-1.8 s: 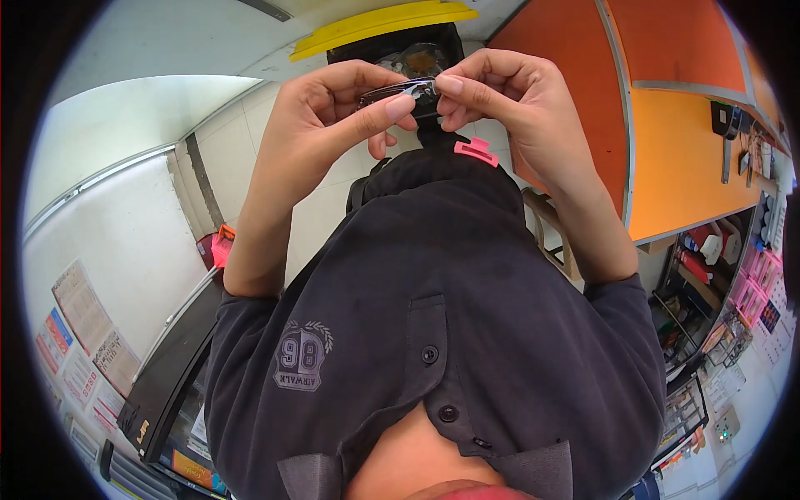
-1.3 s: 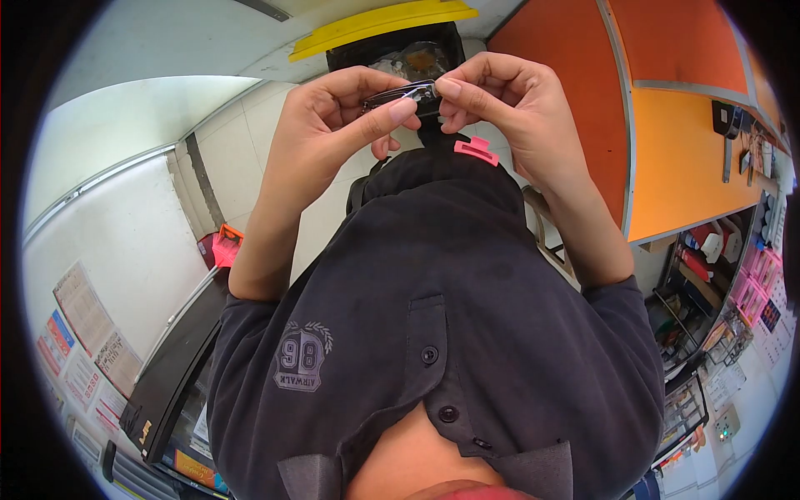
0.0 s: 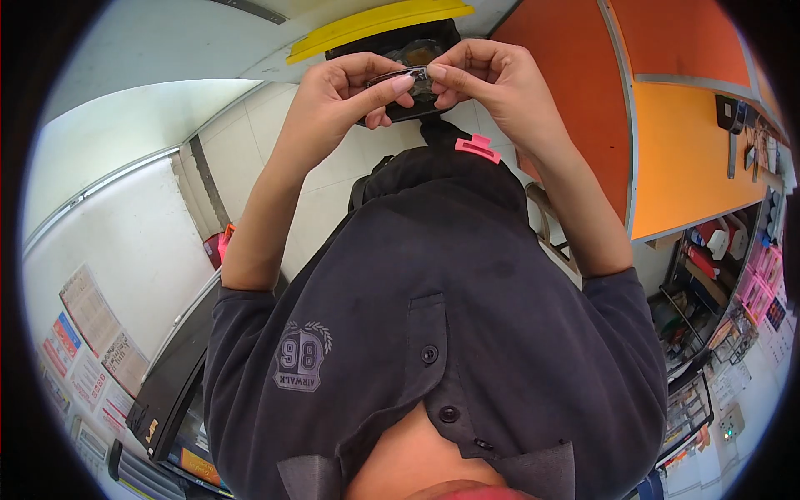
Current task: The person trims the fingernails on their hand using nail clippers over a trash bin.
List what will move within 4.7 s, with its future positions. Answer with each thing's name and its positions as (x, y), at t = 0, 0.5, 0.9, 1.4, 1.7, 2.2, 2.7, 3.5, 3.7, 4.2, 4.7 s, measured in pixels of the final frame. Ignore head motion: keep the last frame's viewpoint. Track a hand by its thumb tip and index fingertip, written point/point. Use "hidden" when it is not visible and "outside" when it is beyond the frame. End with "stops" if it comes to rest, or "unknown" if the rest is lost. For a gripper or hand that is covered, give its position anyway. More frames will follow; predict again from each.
silver nail clippers: (402, 76) (415, 73) (409, 46) (334, 59) (326, 60) (375, 78) (375, 85) (381, 89) (387, 93) (404, 95) (409, 93)
left hand: (404, 80)/(407, 79) (405, 75)/(410, 78) (397, 47)/(403, 54) (323, 56)/(349, 64) (321, 67)/(340, 61) (378, 122)/(366, 74) (373, 117)/(365, 77) (362, 109)/(376, 77) (359, 105)/(382, 83) (388, 105)/(410, 99) (403, 101)/(415, 107)
right hand: (435, 69)/(434, 75) (432, 67)/(430, 72) (428, 44)/(425, 48) (458, 25)/(411, 33) (449, 33)/(408, 51) (434, 48)/(397, 62) (430, 65)/(412, 65) (418, 70)/(414, 79) (420, 74)/(416, 83) (429, 78)/(429, 87) (427, 81)/(428, 88)

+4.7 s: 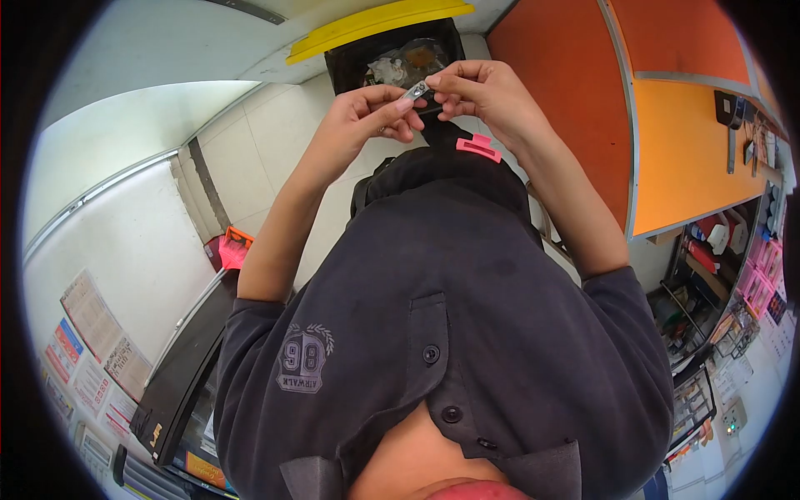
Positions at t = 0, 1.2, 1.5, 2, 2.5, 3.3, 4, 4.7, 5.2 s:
silver nail clippers: (414, 92) (374, 72) (365, 70) (356, 67) (361, 77) (369, 88) (362, 88) (356, 90) (330, 99)
left hand: (408, 101)/(419, 107) (382, 75)/(374, 71) (375, 74)/(367, 69) (370, 74)/(361, 64) (372, 89)/(364, 75) (379, 99)/(371, 85) (373, 100)/(365, 86) (367, 102)/(359, 87) (334, 119)/(344, 98)
right hand: (431, 80)/(432, 88) (417, 44)/(411, 49) (422, 40)/(405, 48) (431, 48)/(399, 70) (446, 75)/(404, 110) (460, 120)/(424, 149) (435, 113)/(409, 138) (411, 112)/(381, 144) (418, 106)/(384, 133)

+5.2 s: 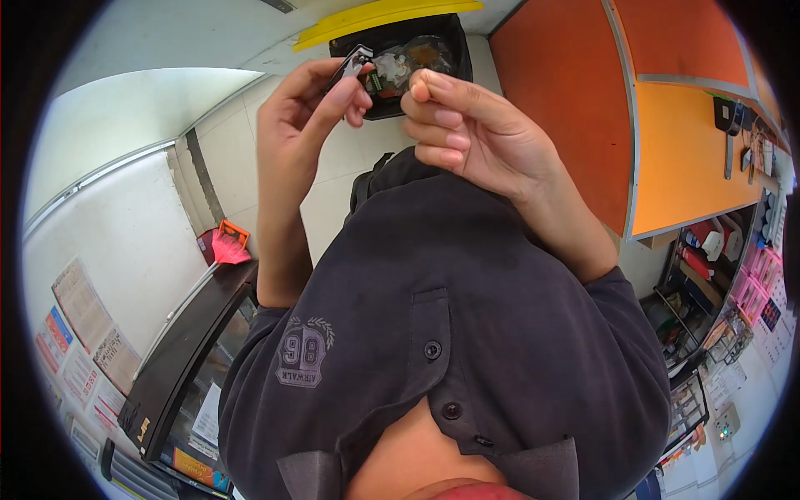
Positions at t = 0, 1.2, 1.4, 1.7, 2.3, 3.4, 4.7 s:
silver nail clippers: (350, 67) (427, 92) (419, 91) (424, 97) (425, 100) (413, 94) (418, 91)
left hand: (353, 87)/(363, 70) (429, 119)/(430, 88) (428, 121)/(426, 69) (428, 129)/(434, 73) (405, 122)/(421, 75) (398, 117)/(417, 73) (426, 120)/(423, 80)
right hand: (445, 74)/(410, 97) (484, 90)/(458, 98) (501, 88)/(465, 98) (491, 90)/(454, 101) (486, 91)/(447, 101) (465, 86)/(431, 94) (501, 70)/(450, 87)

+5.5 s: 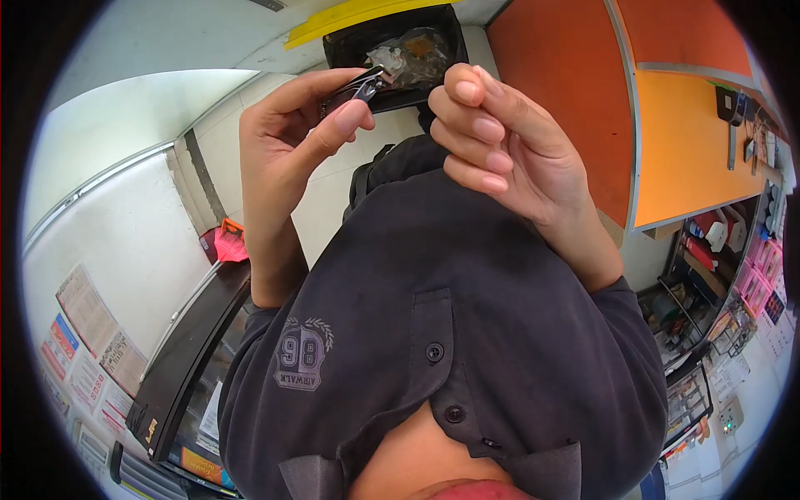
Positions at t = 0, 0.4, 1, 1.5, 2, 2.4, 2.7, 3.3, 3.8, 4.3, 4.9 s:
silver nail clippers: (358, 86) (351, 91) (354, 94) (362, 108) (359, 103) (362, 101) (364, 100) (396, 122) (406, 115) (421, 131) (414, 147)
left hand: (359, 113)/(366, 77) (352, 118)/(360, 82) (354, 122)/(359, 77) (311, 129)/(380, 94) (319, 124)/(376, 96) (322, 122)/(379, 91) (325, 118)/(383, 92) (384, 146)/(397, 98) (394, 119)/(404, 96) (414, 129)/(408, 124) (412, 146)/(401, 146)
right hand: (497, 69)/(453, 91) (473, 68)/(467, 101) (460, 76)/(423, 87) (477, 70)/(446, 98) (478, 74)/(435, 98) (476, 73)/(432, 92) (477, 73)/(425, 81) (460, 128)/(457, 114) (470, 138)/(475, 128) (469, 153)/(474, 153) (448, 167)/(454, 162)

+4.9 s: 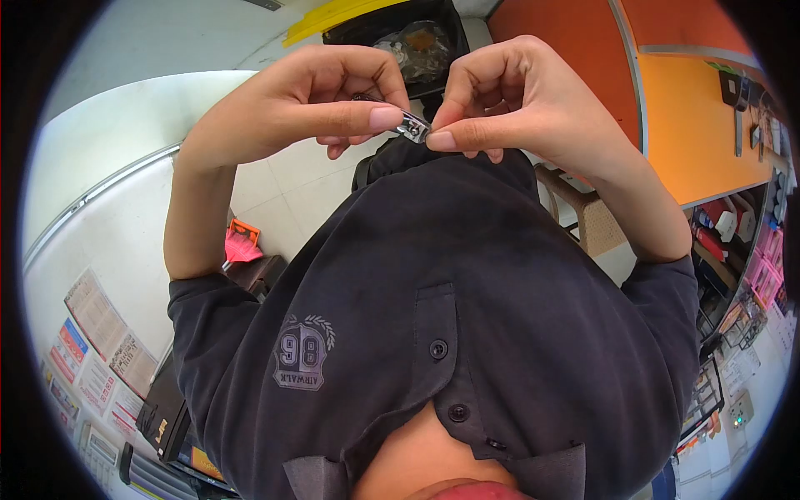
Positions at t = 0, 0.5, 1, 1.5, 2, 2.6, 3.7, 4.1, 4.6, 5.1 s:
silver nail clippers: (405, 124) (400, 134) (403, 139) (409, 136) (420, 125) (425, 90) (409, 10) (413, 5) outside (423, 11)
left hand: (402, 121)/(393, 124) (397, 129)/(384, 134) (398, 137)/(386, 137) (402, 136)/(394, 132) (414, 121)/(401, 123) (424, 82)/(406, 93) outside/(393, 15) outside/(402, 13) outside/(409, 2) outside/(413, 21)
right hand: (442, 142)/(449, 139) (431, 147)/(442, 142) (430, 147)/(437, 144) (436, 143)/(444, 137) (446, 133)/(451, 129) (448, 97)/(452, 96) (431, 5)/(431, 11) (431, 3)/(421, 1) outside (453, 5)/outside

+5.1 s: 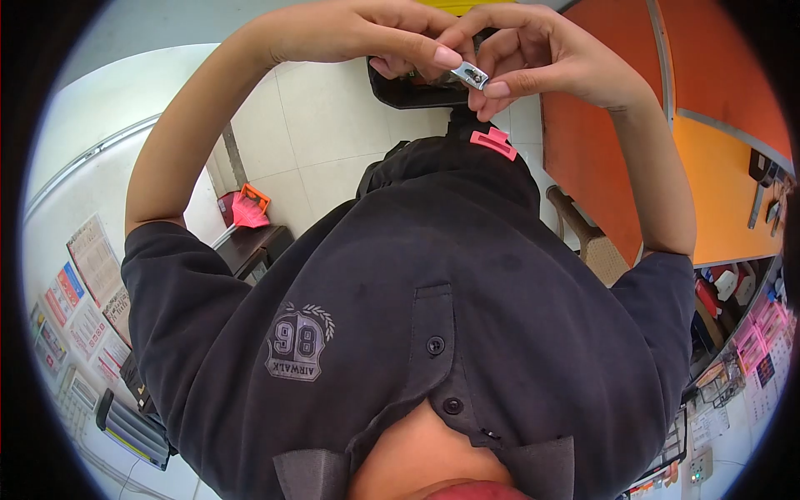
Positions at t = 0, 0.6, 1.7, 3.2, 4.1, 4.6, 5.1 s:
silver nail clippers: (466, 72) (481, 77) outside (456, 158) (458, 151) (463, 145) (463, 141)
left hand: (457, 59)/(454, 74) (483, 60)/(476, 76) outside (452, 191)/(460, 155) (451, 175)/(463, 146) (461, 163)/(466, 145) (459, 159)/(465, 141)
right hand: (498, 83)/(443, 51) (511, 84)/(476, 50) (505, 44)/(497, 16) (505, 190)/(514, 183) (503, 178)/(512, 172) unknown

